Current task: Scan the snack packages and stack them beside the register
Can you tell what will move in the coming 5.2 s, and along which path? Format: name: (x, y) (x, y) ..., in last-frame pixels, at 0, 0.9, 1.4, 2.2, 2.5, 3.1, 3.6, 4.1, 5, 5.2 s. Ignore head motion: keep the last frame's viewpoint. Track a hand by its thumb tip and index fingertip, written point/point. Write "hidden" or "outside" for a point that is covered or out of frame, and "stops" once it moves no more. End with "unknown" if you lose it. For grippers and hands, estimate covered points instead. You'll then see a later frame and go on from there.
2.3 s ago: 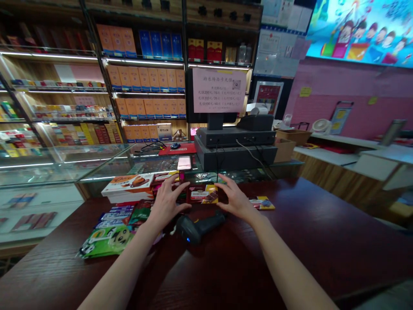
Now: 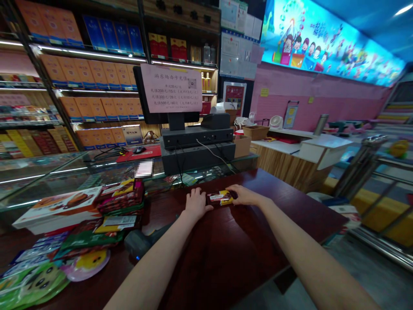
red and yellow chocolate box: (117, 189) (117, 189) (117, 189) (117, 189) (117, 189) (117, 189) (117, 189) (116, 190) (129, 191) (135, 194)
left hand: (212, 207)/(207, 194) (214, 209)/(206, 192) (195, 204)/(192, 193) (131, 197)/(133, 198) (113, 199)/(116, 191) (105, 201)/(106, 183) (103, 201)/(107, 183) (102, 202)/(108, 184) (114, 204)/(120, 183) (121, 208)/(126, 185)
right hand: (234, 203)/(225, 190) (235, 202)/(224, 188) (219, 199)/(209, 190) (181, 201)/(172, 196) (167, 199)/(157, 195) (146, 197)/(135, 186) (133, 193)/(127, 176) (132, 193)/(128, 176) (148, 197)/(144, 177) (154, 200)/(151, 180)

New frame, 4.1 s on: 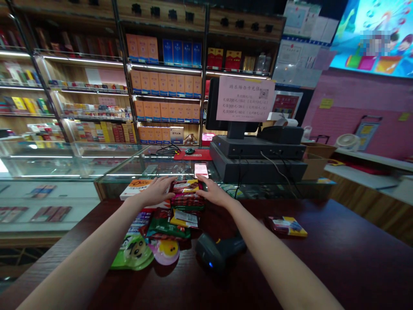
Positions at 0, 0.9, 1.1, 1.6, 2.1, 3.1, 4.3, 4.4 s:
red and yellow chocolate box: (185, 186) (201, 191) (207, 196) (216, 209) (216, 213) (214, 209) stops
left hand: (173, 194)/(176, 179) (187, 200)/(191, 181) (193, 206)/(198, 185) (200, 219)/(206, 196) (200, 224)/(206, 205) (198, 211)/(198, 207) (205, 224)/(199, 193) (203, 225)/(200, 195)
right hand: (197, 193)/(194, 176) (215, 201)/(213, 181) (221, 207)/(220, 185) (232, 220)/(231, 196) (232, 225)/(230, 201) (233, 210)/(227, 206) (230, 223)/(228, 198) (229, 224)/(227, 198)

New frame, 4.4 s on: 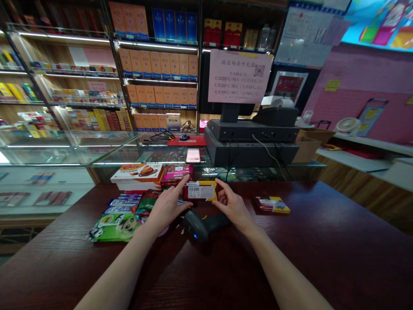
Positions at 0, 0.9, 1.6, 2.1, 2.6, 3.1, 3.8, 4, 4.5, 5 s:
red and yellow chocolate box: (201, 190) (199, 192) (190, 184) (183, 181) (182, 181) (182, 181) (182, 181) (183, 181) (187, 181) (202, 190)
black handheld barcode scanner: (204, 225) (204, 225) (204, 225) (204, 225) (204, 213) (203, 206) (201, 222) stops
left hand: (190, 203)/(188, 176) (188, 202)/(191, 180) (180, 194)/(181, 175) (174, 191)/(176, 172) (173, 190)/(175, 170) (173, 190)/(175, 172) (173, 190)/(175, 171) (173, 190)/(175, 171) (177, 190)/(178, 172) (186, 195)/(193, 179)
right hand: (215, 203)/(215, 179) (214, 205)/(212, 182) (214, 210)/(212, 185) (217, 239)/(205, 214) (216, 222)/(205, 207) (212, 217)/(205, 200) (211, 233)/(201, 212) (211, 233)/(201, 215) (207, 220)/(203, 205) (219, 186)/(214, 194)

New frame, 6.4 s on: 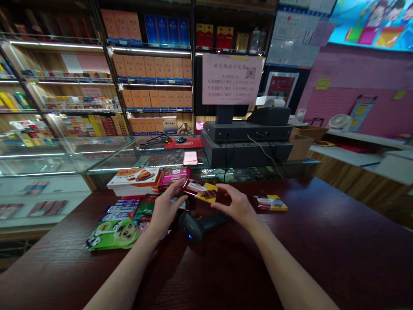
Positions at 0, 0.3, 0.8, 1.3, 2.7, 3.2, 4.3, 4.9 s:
red and yellow chocolate box: (200, 190) (201, 192) (206, 196) (233, 192) (275, 198) (277, 199) (272, 199) (272, 199)
left hand: (187, 196)/(186, 179) (185, 200)/(187, 179) (189, 205)/(192, 181) (215, 200)/(219, 178) (261, 208)/(258, 189) (262, 207)/(259, 190) (259, 207)/(257, 190) (232, 196)/(233, 191)
right hand: (212, 205)/(214, 186) (216, 206)/(214, 185) (219, 207)/(215, 188) (244, 203)/(242, 180) (285, 208)/(278, 181) (286, 208)/(277, 182) (285, 202)/(276, 185) (262, 199)/(252, 187)

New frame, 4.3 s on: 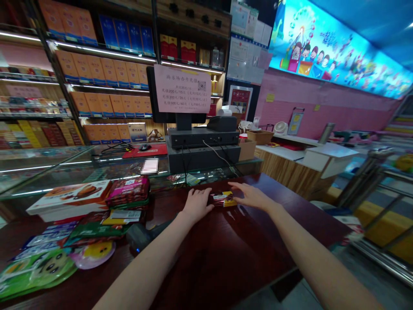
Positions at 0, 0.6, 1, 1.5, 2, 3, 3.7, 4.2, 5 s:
red and yellow chocolate box: (122, 217) (122, 217) (122, 217) (122, 217) (122, 217) (120, 218) (129, 209) (139, 199) (145, 202)
left hand: (213, 206)/(211, 190) (186, 200)/(188, 195) (160, 200)/(164, 196) (131, 203)/(137, 200) (112, 211)/(117, 205) (112, 222)/(114, 211) (113, 213)/(118, 210) (122, 203)/(126, 198) (130, 214)/(131, 188)
right hand: (234, 198)/(228, 183) (214, 198)/(206, 189) (194, 203)/(185, 195) (167, 212)/(158, 205) (149, 219)/(141, 211) (144, 225)/(139, 209) (149, 210)/(145, 208) (161, 196)/(158, 193) (166, 193)/(164, 192)

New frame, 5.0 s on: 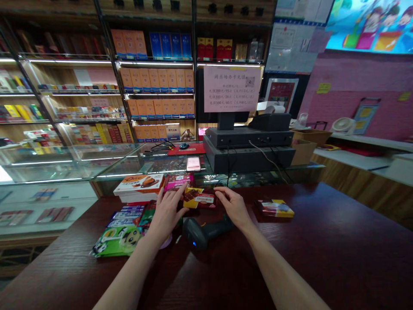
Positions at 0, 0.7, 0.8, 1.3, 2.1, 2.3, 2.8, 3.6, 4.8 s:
red and yellow chocolate box: (199, 198) (191, 198) (191, 199) (190, 198) (185, 199) (187, 199) (189, 201) (187, 200) (183, 185)
left hand: (185, 207)/(186, 183) (180, 205)/(181, 186) (180, 206)/(181, 185) (180, 204)/(181, 186) (182, 202)/(180, 180) (182, 203)/(181, 182) (183, 206)/(181, 183) (184, 206)/(184, 185) (174, 199)/(170, 180)
right hand: (217, 192)/(213, 191) (212, 212)/(209, 187) (212, 210)/(209, 187) (212, 211)/(212, 191) (212, 191)/(212, 204) (212, 190)/(213, 205) (215, 188)/(216, 206) (215, 189)/(213, 205) (216, 246)/(209, 217)

